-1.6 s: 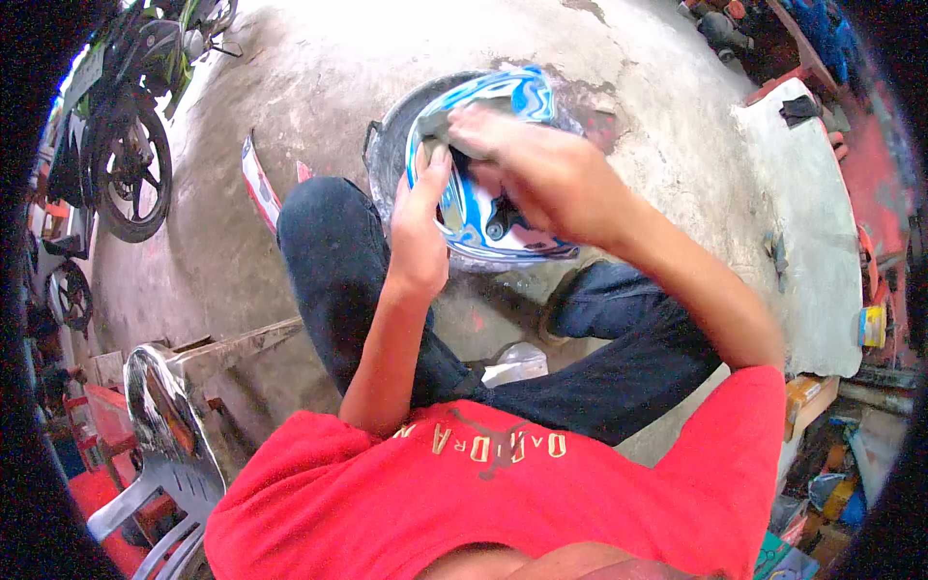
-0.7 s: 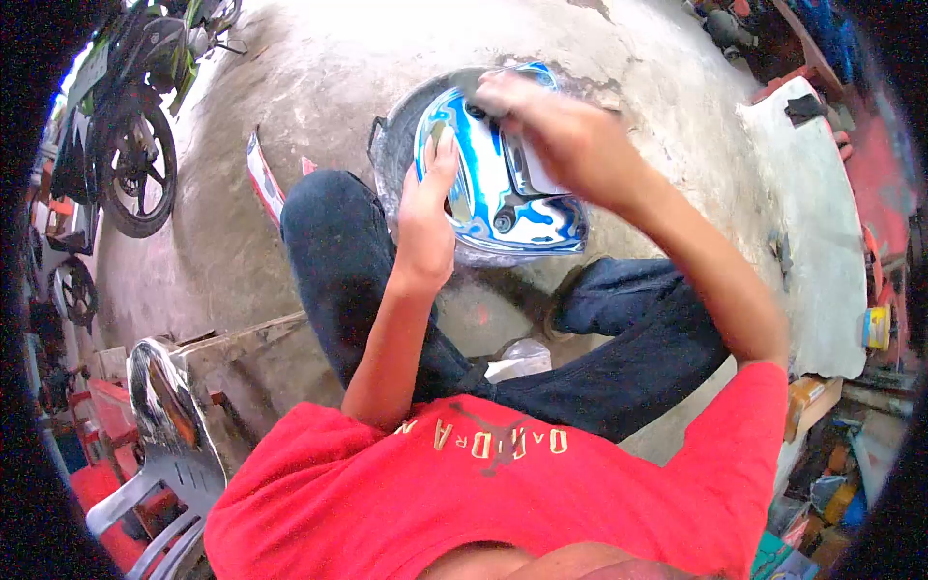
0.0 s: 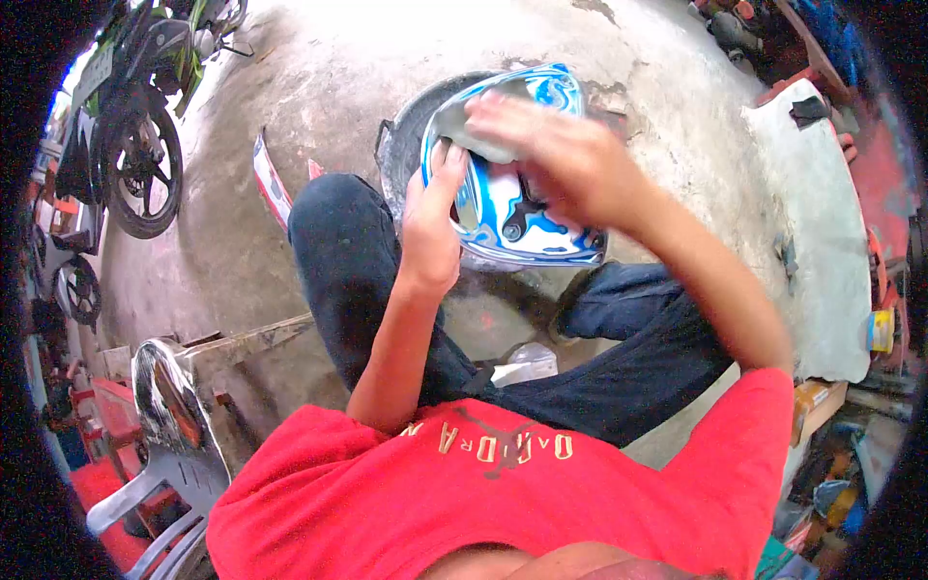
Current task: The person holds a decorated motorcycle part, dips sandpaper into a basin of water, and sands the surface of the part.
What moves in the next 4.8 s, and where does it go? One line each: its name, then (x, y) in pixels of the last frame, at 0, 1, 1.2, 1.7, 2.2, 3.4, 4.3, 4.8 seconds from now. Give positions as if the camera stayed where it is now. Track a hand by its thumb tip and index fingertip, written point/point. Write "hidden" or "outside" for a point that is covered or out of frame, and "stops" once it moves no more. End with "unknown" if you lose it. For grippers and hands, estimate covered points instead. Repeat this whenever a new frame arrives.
blue and white U-shaped motorcycle panel: (493, 177) (401, 157) (383, 162) (381, 159) (441, 161) (486, 175) stops
dark piece of sandpaper: (467, 128) (491, 217) (493, 223) (510, 206) (489, 76) (508, 100) (489, 107) (514, 104)
left hand: (454, 145)/(471, 124) (359, 148)/(369, 130) (345, 156)/(357, 136) (342, 152)/(352, 131) (409, 145)/(420, 126) (458, 158)/(469, 140) (460, 157)/(467, 135) (443, 145)/(476, 133)
right hand: (522, 154)/(482, 116) (522, 186)/(529, 186) (487, 221)/(493, 214) (503, 187)/(505, 195) (499, 95)/(495, 85) (519, 135)/(499, 109) (516, 143)/(491, 115) (534, 131)/(518, 106)

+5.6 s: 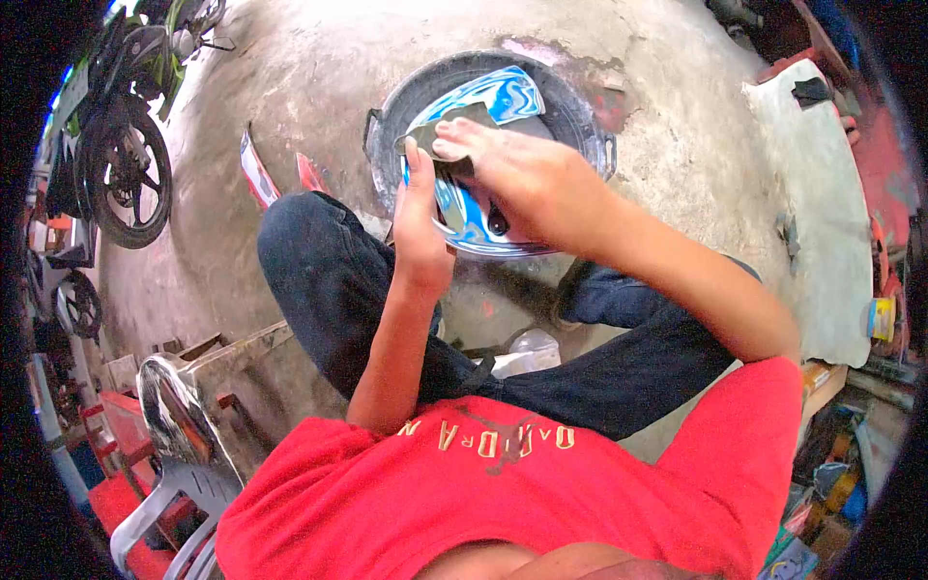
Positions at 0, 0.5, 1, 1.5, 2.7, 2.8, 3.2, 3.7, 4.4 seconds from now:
dark piece of sandpaper: (452, 136) (488, 96) (465, 109) (436, 135) (489, 78) (439, 141) (458, 107) (438, 131) (435, 138)
right hand: (488, 178)/(454, 145) (516, 130)/(492, 104) (504, 143)/(475, 115) (485, 160)/(449, 137) (522, 120)/(500, 94) (483, 171)/(447, 138) (503, 138)/(476, 111) (489, 162)/(456, 133) (491, 163)/(454, 132)

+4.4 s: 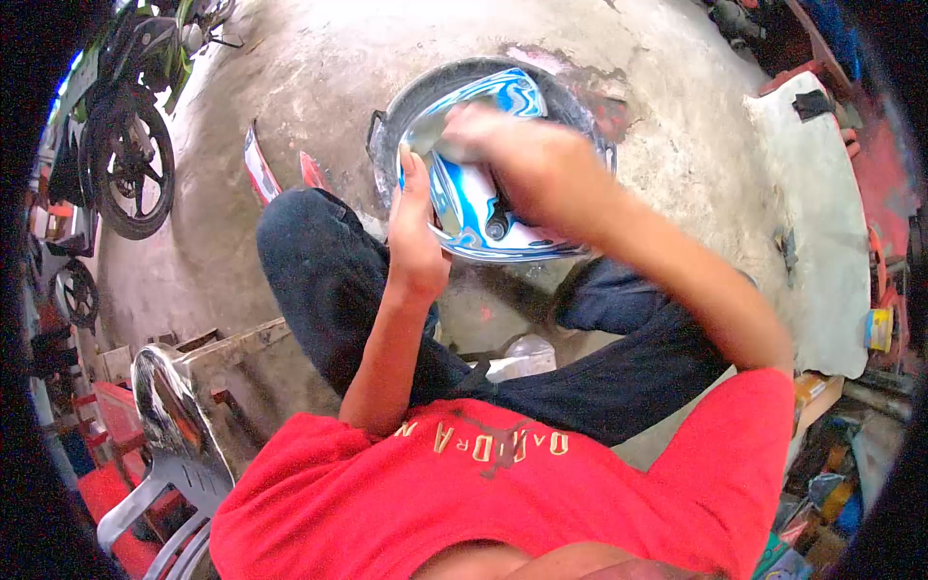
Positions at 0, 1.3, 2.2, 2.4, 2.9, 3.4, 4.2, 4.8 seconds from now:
blue and white U-shaped motorcycle panel: (470, 178) (475, 178) (466, 182) (476, 180) (473, 178) (475, 172) (496, 182) (495, 181)
dark piece of sandpaper: (439, 136) (490, 103) (446, 141) (503, 98) (488, 101) (450, 132) (515, 86) (494, 83)
left hand: (408, 153)/(448, 128) (420, 155)/(458, 131) (416, 155)/(452, 133) (417, 150)/(453, 125) (441, 172)/(442, 133) (479, 183)/(463, 134) (493, 184)/(474, 142) (477, 177)/(479, 142)
right hand: (493, 162)/(458, 130) (520, 135)/(509, 116) (490, 168)/(461, 140) (527, 122)/(507, 95) (515, 129)/(493, 98) (504, 169)/(462, 132) (531, 110)/(507, 80) (521, 113)/(489, 81)

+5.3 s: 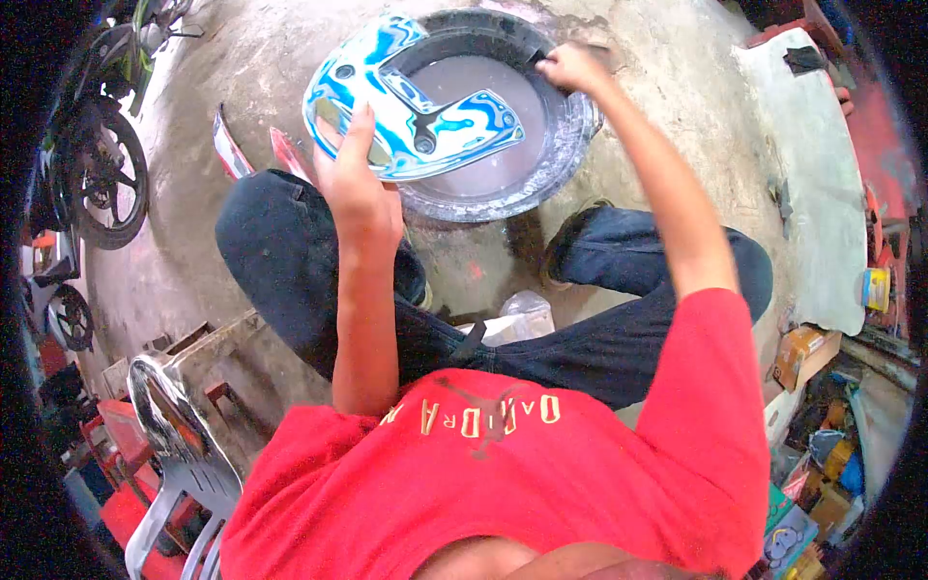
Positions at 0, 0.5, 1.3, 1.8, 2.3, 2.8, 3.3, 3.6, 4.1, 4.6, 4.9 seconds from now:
blue and white U-shaped motorcycle panel: (386, 112) (377, 113) (434, 105) (441, 108) (432, 107) (440, 106) (453, 116) stops
dark piece of sandpaper: (541, 61) (481, 166) (416, 53) (463, 19) (444, 27) (422, 62) (476, 28) (491, 18) (412, 60) (430, 47) (424, 64)
left hand: (363, 102)/(346, 82) (359, 113)/(345, 94) (412, 98)/(402, 65) (422, 106)/(407, 72) (410, 106)/(397, 68) (418, 103)/(405, 66) (437, 118)/(421, 80) (434, 118)/(417, 76) (424, 112)/(408, 68) (429, 111)/(412, 72) (429, 115)/(417, 72)
right hand: (538, 69)/(545, 68) (466, 146)/(470, 142) (469, 61)/(425, 36) (492, 48)/(474, 21) (492, 59)/(452, 27) (480, 95)/(436, 58) (505, 64)/(471, 33) (519, 44)/(496, 24) (472, 78)/(436, 48) (489, 90)/(443, 60) (478, 96)/(439, 68)

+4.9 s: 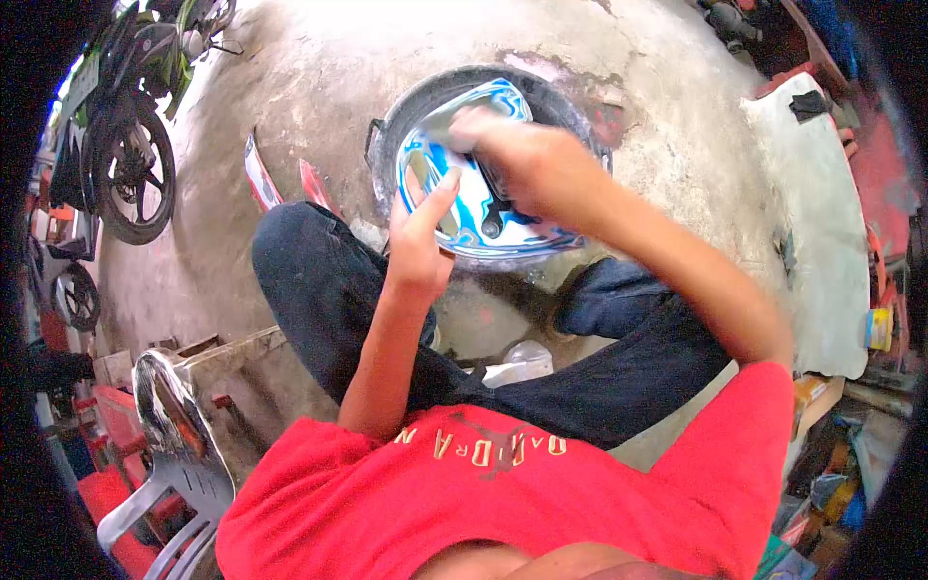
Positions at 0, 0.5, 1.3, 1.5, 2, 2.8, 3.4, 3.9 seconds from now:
blue and white U-shaped motorcycle panel: (467, 177) (465, 179) (468, 182) (456, 193) (458, 188) (402, 168) (403, 168) (385, 178)
dark piece of sandpaper: (451, 130) (507, 93) (469, 118) (437, 152) (445, 153) (502, 142) (548, 135) (494, 204)
left hand: (452, 178)/(444, 137) (444, 181)/(433, 140) (406, 160)/(447, 138) (402, 162)/(447, 137) (391, 156)/(438, 132) (359, 172)/(366, 146) (364, 163)/(364, 147) (351, 171)/(344, 159)
right hand: (495, 162)/(463, 136) (531, 132)/(506, 103) (498, 151)/(473, 126) (474, 184)/(434, 162) (491, 189)/(463, 160) (520, 168)/(495, 141) (543, 119)/(539, 126) (485, 200)/(487, 197)

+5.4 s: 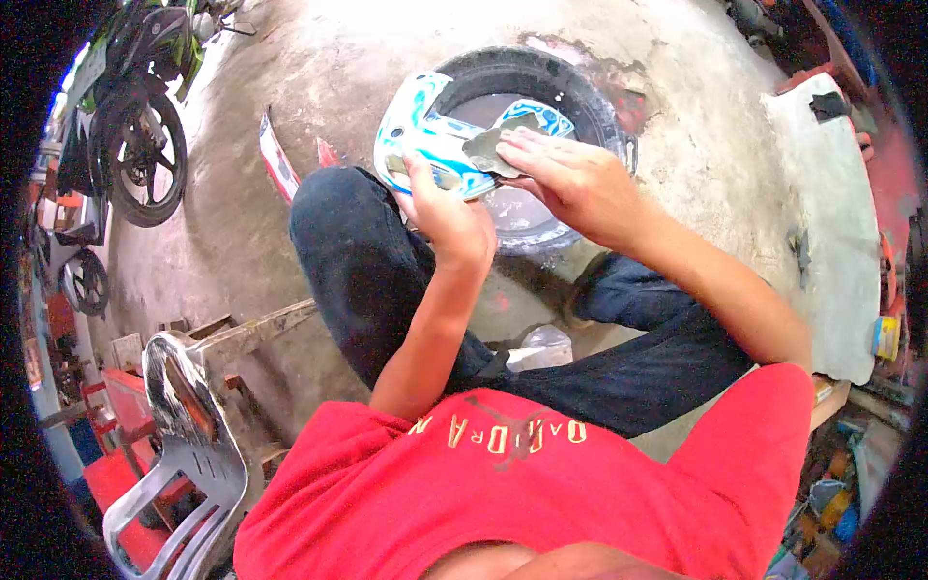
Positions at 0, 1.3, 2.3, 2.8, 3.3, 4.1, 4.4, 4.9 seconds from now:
blue and white U-shaped motorcycle panel: (438, 146) (451, 149) (514, 141) (510, 145) (491, 137) (480, 134) (466, 137) (466, 132)
dark piece of sandpaper: (493, 146) (518, 139) (617, 89) (538, 133) (507, 110) (588, 74) (517, 126) (505, 139)
left hand: (410, 147)/(401, 131) (418, 148)/(412, 134) (462, 131)/(480, 93) (499, 132)/(514, 97) (453, 121)/(482, 99) (437, 119)/(452, 91) (432, 120)/(454, 97) (437, 126)/(462, 102)
right hand: (522, 174)/(506, 144) (537, 171)/(514, 143) (607, 103)/(603, 102) (572, 155)/(552, 120) (536, 151)/(512, 121) (593, 65)/(587, 58) (542, 156)/(520, 125) (529, 192)/(499, 157)

